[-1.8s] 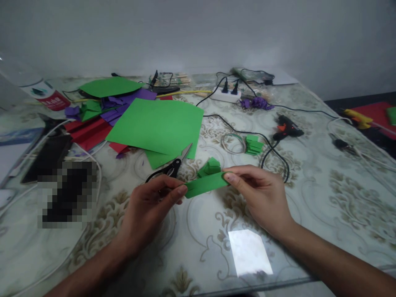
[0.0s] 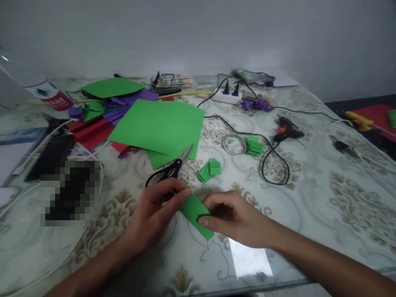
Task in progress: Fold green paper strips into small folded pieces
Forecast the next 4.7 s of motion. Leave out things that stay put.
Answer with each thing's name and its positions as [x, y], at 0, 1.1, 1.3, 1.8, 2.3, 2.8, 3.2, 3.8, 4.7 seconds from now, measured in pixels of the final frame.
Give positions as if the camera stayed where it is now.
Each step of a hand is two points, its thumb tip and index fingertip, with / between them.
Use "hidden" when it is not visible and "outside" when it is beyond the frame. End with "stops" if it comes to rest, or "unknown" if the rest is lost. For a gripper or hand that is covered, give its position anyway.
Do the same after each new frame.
folded green paper strip: [197, 214] [208, 219] [207, 217] [207, 218] [209, 216] [209, 218] [208, 215] [208, 219] [207, 200]
left hand: [188, 190]/[188, 200] [195, 198]/[193, 208] [195, 196]/[193, 206] [197, 195]/[194, 206] [195, 200]/[199, 190] [189, 200]/[199, 196] [191, 196]/[194, 192] [195, 197]/[194, 209] [191, 197]/[190, 186]
right hand: [196, 227]/[205, 225] [195, 225]/[217, 228] [198, 227]/[201, 232] [196, 227]/[197, 231] [203, 217]/[201, 223] [202, 224]/[201, 229] [200, 220]/[200, 225] [197, 229]/[197, 226] [207, 197]/[206, 189]

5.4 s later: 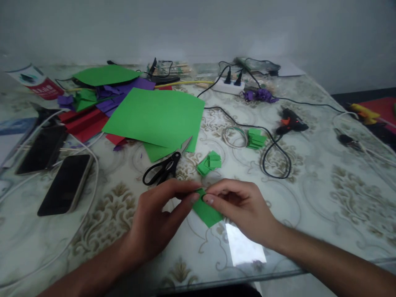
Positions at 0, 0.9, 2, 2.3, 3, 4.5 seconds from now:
folded green paper strip: [207, 209] [208, 214] [208, 214] [207, 213] [204, 211] [187, 189]
left hand: [196, 195]/[200, 190] [196, 195]/[198, 192] [197, 199]/[201, 200] [196, 199]/[198, 203] [195, 200]/[200, 202] [176, 181]/[177, 183]
right hand: [203, 199]/[204, 199] [205, 197]/[205, 195] [206, 203]/[205, 205] [207, 202]/[206, 204] [205, 204]/[204, 208] [212, 187]/[215, 189]

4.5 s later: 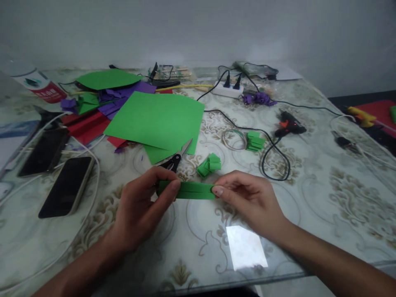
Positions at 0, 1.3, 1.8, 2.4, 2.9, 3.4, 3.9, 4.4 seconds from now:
folded green paper strip: [187, 191] [194, 188] [187, 219] [188, 213] [199, 220] [200, 221] [199, 215] [201, 215]
left hand: [176, 183]/[178, 185] [181, 182]/[179, 191] [196, 196]/[193, 207] [195, 190]/[194, 201] [197, 196]/[193, 207] [197, 198]/[193, 209] [195, 192]/[192, 203] [196, 192]/[194, 204]
right hand: [212, 189]/[215, 191] [211, 180]/[210, 185] [199, 204]/[202, 207] [202, 199]/[206, 200] [202, 196]/[205, 199] [201, 197]/[202, 191] [203, 202]/[202, 187] [204, 204]/[197, 186]

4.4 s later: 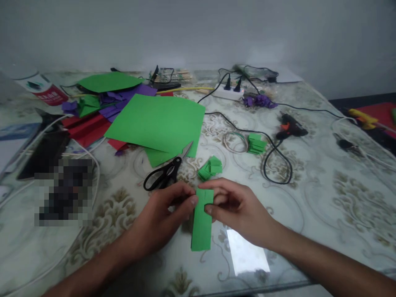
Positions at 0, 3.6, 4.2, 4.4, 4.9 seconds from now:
folded green paper strip: [202, 219] [201, 219] [193, 191] [193, 191] [193, 194]
black smartphone with light-colored case: [64, 191] [18, 204] [23, 204] stops
left hand: [197, 196]/[195, 208] [57, 185]/[24, 197] [194, 195]/[193, 175] [189, 195]/[193, 180] [189, 200]/[197, 185]
right hand: [206, 209]/[198, 190] [203, 194]/[206, 198] [208, 193]/[206, 180] [206, 196]/[205, 180] [206, 196]/[205, 181]

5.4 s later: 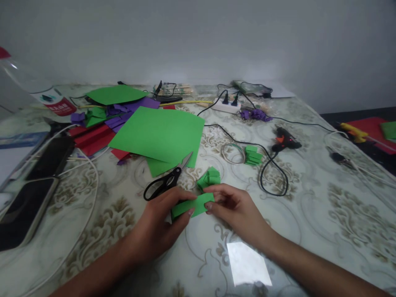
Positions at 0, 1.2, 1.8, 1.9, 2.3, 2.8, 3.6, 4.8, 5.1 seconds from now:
folded green paper strip: [192, 206] [195, 220] [196, 226] [195, 227] [192, 231] [200, 241] [211, 247] [210, 241] [203, 243]
left hand: [187, 209]/[197, 201] [192, 218]/[203, 204] [195, 217]/[204, 208] [195, 216]/[203, 207] [195, 211]/[198, 213] [195, 214]/[198, 216] [190, 236]/[209, 237] [193, 241]/[217, 237] [190, 237]/[209, 237]
right hand: [204, 206]/[203, 192] [205, 205]/[204, 202] [205, 208]/[203, 204] [205, 210]/[202, 208] [203, 210]/[202, 206] [203, 212]/[199, 207] [203, 213]/[195, 215] [205, 203]/[197, 203] [203, 206]/[193, 205]

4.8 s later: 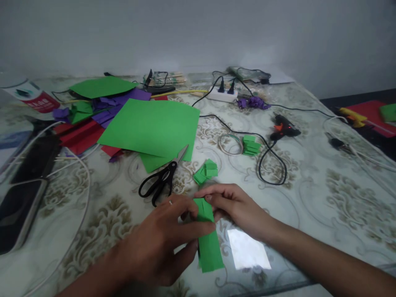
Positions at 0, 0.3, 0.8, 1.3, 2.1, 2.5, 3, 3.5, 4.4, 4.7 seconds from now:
folded green paper strip: [208, 235] [201, 238] [198, 233] [196, 232] [193, 243] [197, 248] [201, 257] [199, 251] [196, 254] [196, 256]
left hand: [191, 236]/[214, 230] [188, 232]/[206, 231] [184, 216]/[202, 215] [185, 212]/[195, 209] [187, 217]/[193, 220] [190, 222]/[195, 222] [186, 233]/[193, 240] [186, 237]/[197, 237] [182, 237]/[197, 236] [184, 233]/[197, 239]
right hand: [202, 197]/[194, 198] [199, 200]/[190, 200] [199, 202]/[190, 202] [200, 205]/[191, 204] [198, 224]/[192, 214] [198, 225]/[193, 220] [200, 233]/[192, 228] [200, 235]/[194, 235] [201, 235]/[200, 230] [202, 235]/[200, 237]

